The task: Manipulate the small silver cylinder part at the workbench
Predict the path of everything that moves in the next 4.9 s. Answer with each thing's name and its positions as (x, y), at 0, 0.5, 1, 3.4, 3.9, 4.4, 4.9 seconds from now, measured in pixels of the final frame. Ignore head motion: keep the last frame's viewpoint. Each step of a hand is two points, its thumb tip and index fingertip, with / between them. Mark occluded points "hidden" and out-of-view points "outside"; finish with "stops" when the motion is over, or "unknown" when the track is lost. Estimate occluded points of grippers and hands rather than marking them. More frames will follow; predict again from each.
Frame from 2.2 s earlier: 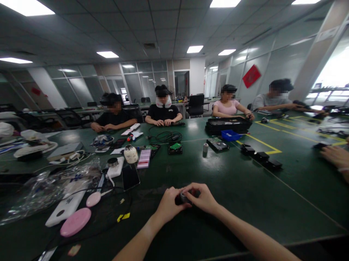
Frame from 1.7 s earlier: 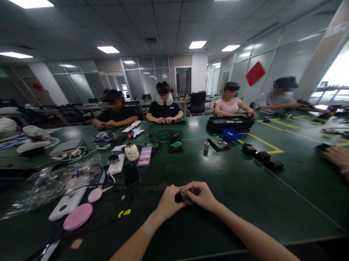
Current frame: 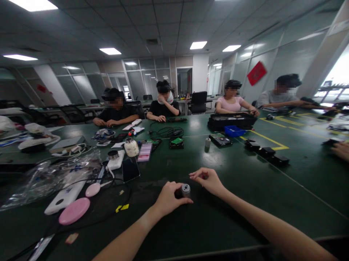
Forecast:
right hand: (192, 178)/(192, 180) (188, 188)/(186, 191) (186, 188)/(185, 189) (201, 175)/(199, 172) (194, 176)/(191, 176) (188, 188)/(186, 188) (190, 187)/(186, 180)

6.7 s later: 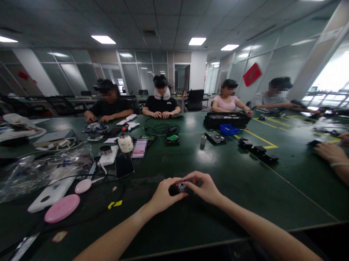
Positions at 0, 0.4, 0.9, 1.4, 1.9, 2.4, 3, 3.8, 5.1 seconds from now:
left hand: (186, 195)/(185, 181) (186, 195)/(185, 182) (184, 187)/(184, 183) (183, 184)/(183, 179) (170, 173)/(167, 170) (177, 177)/(175, 175) (181, 182)/(179, 177) (183, 183)/(183, 180) (177, 177)/(173, 173)
right hand: (185, 184)/(183, 181) (185, 181)/(183, 178) (189, 193)/(181, 179) (181, 198)/(179, 185) (181, 198)/(178, 186) (181, 198)/(179, 190) stops

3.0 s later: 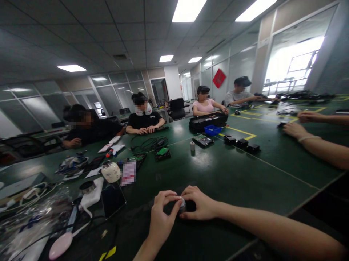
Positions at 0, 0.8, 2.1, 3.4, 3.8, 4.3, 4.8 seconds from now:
left hand: (179, 200)/(176, 194) (181, 200)/(180, 196) (173, 196)/(168, 192) (182, 203)/(174, 192) (180, 200)/(175, 192) (160, 189)/(157, 186) (171, 194)/(168, 189)

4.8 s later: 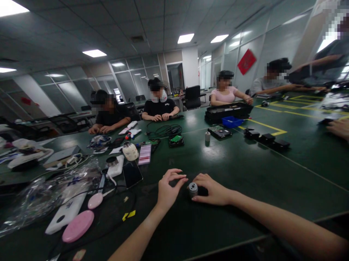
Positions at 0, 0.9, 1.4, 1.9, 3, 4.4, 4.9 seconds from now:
left hand: (185, 178)/(182, 173) (200, 246)/(205, 201) unknown
right hand: (194, 202)/(191, 191) (194, 201)/(190, 189) (193, 186)/(189, 184) (201, 167)/(198, 167) (193, 186)/(191, 186) (203, 165)/(202, 165) (195, 185)/(194, 187)

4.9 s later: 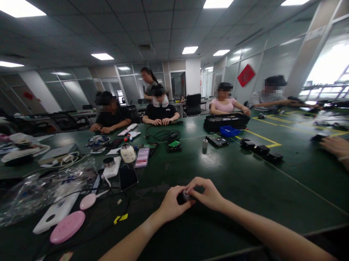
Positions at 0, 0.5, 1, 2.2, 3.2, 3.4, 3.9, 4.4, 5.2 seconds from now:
left hand: (194, 203)/(192, 193) (194, 202)/(192, 192) (194, 202)/(194, 192) (192, 204)/(191, 193) (193, 205)/(191, 193) (193, 205)/(193, 192) (192, 204)/(193, 189) (191, 204)/(191, 192) (191, 192)/(189, 191)
right hand: (189, 192)/(188, 193) (189, 191)/(188, 185) (196, 173)/(196, 172) (190, 193)/(188, 198) (188, 191)/(187, 192) (195, 176)/(195, 177) (199, 175)/(199, 175) (188, 193)/(189, 195) (195, 201)/(186, 186)

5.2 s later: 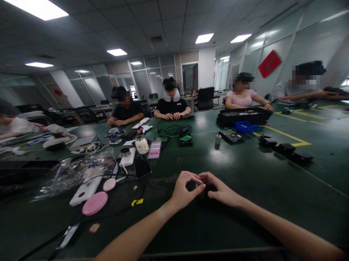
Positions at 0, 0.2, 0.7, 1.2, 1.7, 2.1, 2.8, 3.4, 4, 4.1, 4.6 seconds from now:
left hand: (204, 185)/(202, 184) (203, 183)/(203, 184) (188, 174)/(186, 173) (187, 176)/(184, 175) (204, 186)/(203, 186) (202, 184)/(203, 183) (206, 196)/(199, 173) (205, 199)/(199, 173) stops
right hand: (208, 194)/(199, 179) (201, 196)/(198, 185) (200, 195)/(199, 187) (200, 196)/(200, 188) (200, 196)/(201, 188) (200, 196)/(201, 189) (204, 196)/(198, 172) (208, 182)/(204, 175) (200, 187)/(197, 183) (201, 184)/(199, 181) (217, 167)/(215, 164)

